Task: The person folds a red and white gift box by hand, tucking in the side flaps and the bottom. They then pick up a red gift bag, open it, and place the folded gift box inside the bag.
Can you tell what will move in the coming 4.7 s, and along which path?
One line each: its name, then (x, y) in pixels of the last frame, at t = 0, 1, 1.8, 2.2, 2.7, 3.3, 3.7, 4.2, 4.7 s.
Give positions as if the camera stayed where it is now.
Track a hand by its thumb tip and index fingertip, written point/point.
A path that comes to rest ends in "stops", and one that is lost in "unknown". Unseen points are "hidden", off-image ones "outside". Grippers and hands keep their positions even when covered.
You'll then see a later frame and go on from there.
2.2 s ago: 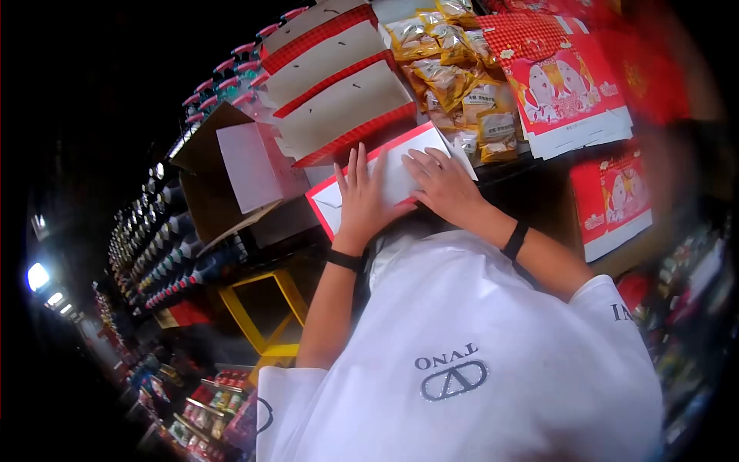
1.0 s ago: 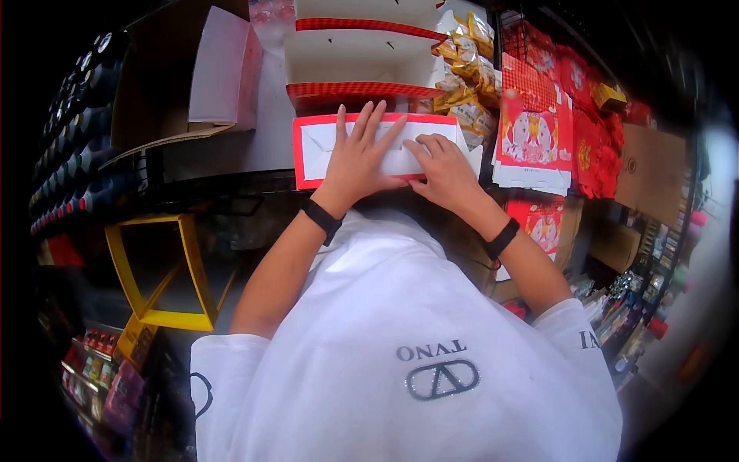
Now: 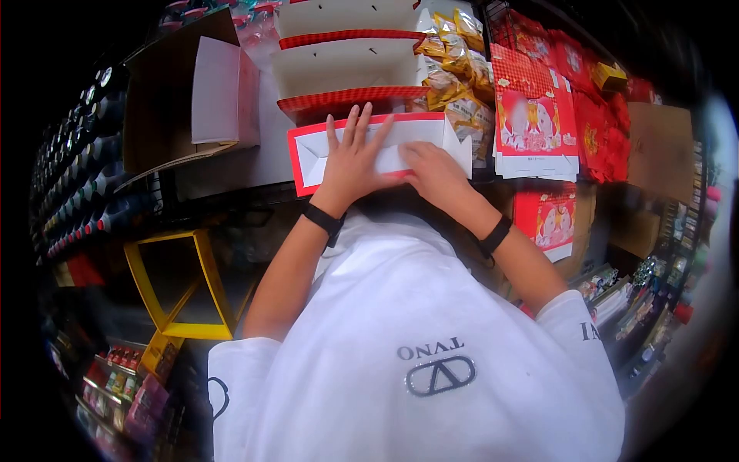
red and white gift box: (372, 154) (382, 134) (381, 142) (373, 146) (367, 146) stops
left hand: (404, 178)/(393, 115) (418, 169)/(429, 120) (414, 169)/(417, 119) (413, 171)/(416, 121) (413, 171)/(416, 123) (411, 170)/(415, 121) (412, 171)/(416, 124) (414, 173)/(421, 130) (413, 170)/(408, 120)
right hand: (409, 177)/(402, 149) (455, 141)/(461, 125) (440, 145)/(463, 115) (444, 141)/(466, 117) (429, 147)/(443, 116) (448, 147)/(442, 124) (443, 147)/(434, 129) (440, 150)/(435, 131) (437, 149)/(434, 129)

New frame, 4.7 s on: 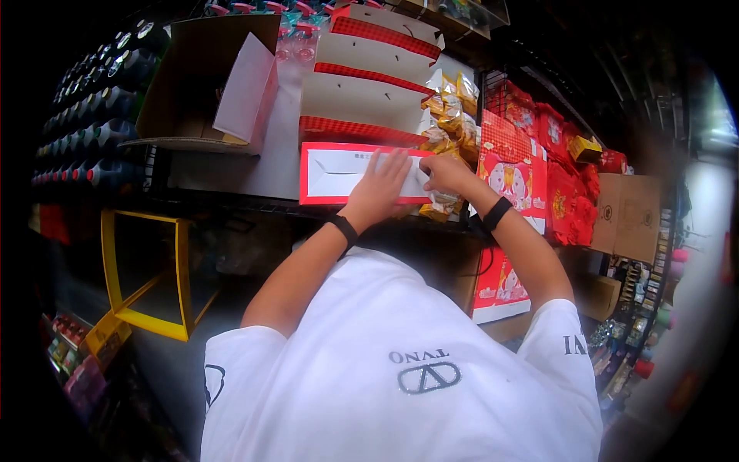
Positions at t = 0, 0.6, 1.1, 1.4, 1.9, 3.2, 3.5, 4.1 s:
red and white gift box: (366, 174) (366, 174) (369, 170) (381, 171) (401, 166) (407, 173) stops
left hand: (402, 206)/(408, 161) (409, 204)/(412, 163) (409, 201)/(411, 161) (417, 192)/(418, 155) (431, 183)/(441, 152) (438, 181)/(443, 156) (438, 180)/(444, 154) (427, 181)/(436, 154)
right hand: (427, 191)/(427, 174) (434, 188)/(433, 172) (436, 181)/(437, 167) (438, 180)/(439, 164) (449, 182)/(457, 167) (458, 177)/(465, 167) (455, 174)/(460, 165) (452, 179)/(447, 166)

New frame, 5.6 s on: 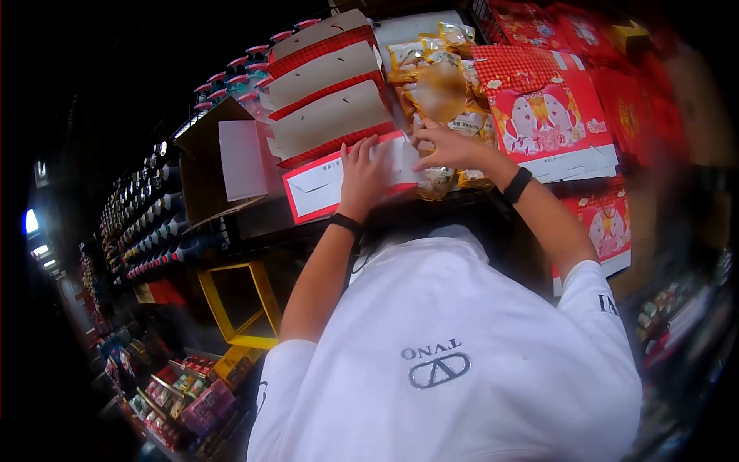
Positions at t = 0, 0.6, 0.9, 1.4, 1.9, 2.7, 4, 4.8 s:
left hand: (387, 160)/(388, 140) (380, 157)/(378, 138) (380, 156)/(376, 138) (382, 155)/(378, 138) (382, 157)/(376, 140) (382, 152)/(375, 138) (386, 200)/(391, 176) (386, 204)/(392, 184)
right hand: (415, 166)/(416, 144) (401, 167)/(400, 150) (404, 163)/(400, 147) (404, 172)/(402, 151) (394, 169)/(402, 153) (409, 162)/(410, 146) (404, 179)/(405, 152) (393, 182)/(385, 158)

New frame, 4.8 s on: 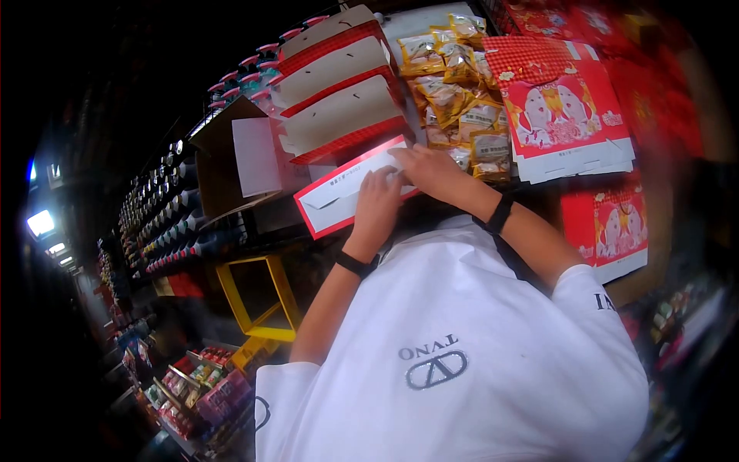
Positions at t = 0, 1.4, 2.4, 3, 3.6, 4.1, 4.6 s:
right hand: (403, 177)/(394, 153) (396, 163)/(389, 154) (401, 166)/(398, 159) (405, 173)/(397, 145) (416, 178)/(414, 159) (411, 180)/(417, 163) (421, 185)/(431, 173)

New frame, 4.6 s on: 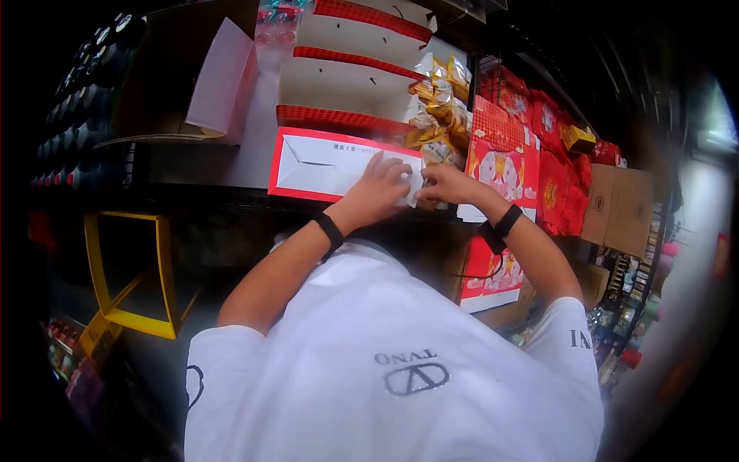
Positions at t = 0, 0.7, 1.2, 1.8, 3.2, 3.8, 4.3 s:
left hand: (397, 208)/(407, 189) (392, 192)/(383, 143) (387, 179)/(384, 142) (373, 178)/(374, 140) (364, 179)/(368, 136) (371, 165)/(397, 142) (370, 162)/(394, 142)
right hand: (417, 196)/(422, 188) (403, 172)/(403, 169) (396, 170)/(395, 167) (396, 181)/(381, 174) (375, 176)/(386, 160) (393, 175)/(403, 158) (399, 169)/(392, 166)

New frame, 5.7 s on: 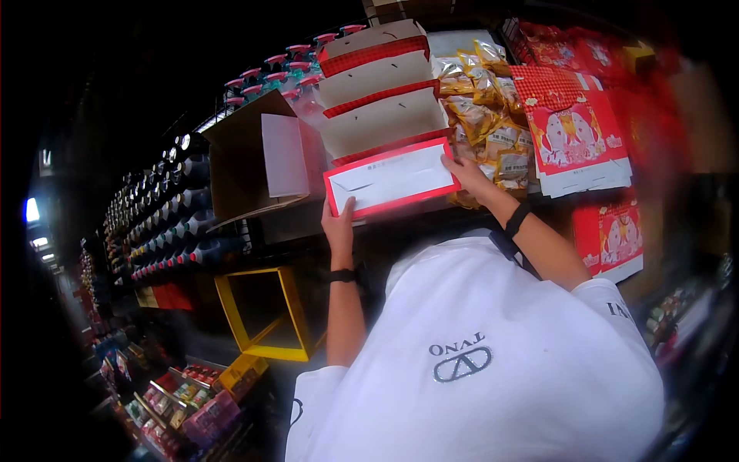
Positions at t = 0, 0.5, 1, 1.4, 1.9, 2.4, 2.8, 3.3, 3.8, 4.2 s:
red and white gift box: (391, 179) (392, 188) (420, 212) (423, 120) (445, 203) (449, 225) (439, 243) (428, 237) (417, 180) (404, 191)
left hand: (350, 198)/(334, 190) (349, 191)/(335, 185) (357, 270)/(314, 222) (343, 251)/(310, 178) (361, 265)/(345, 234) (353, 272)/(340, 246) (347, 271)/(338, 248) (342, 259)/(342, 240) (330, 231)/(342, 217) (322, 227)/(340, 220)
right hand: (440, 156)/(441, 165) (453, 153)/(442, 168) (538, 157)/(514, 167) (540, 198)/(534, 157) unknown

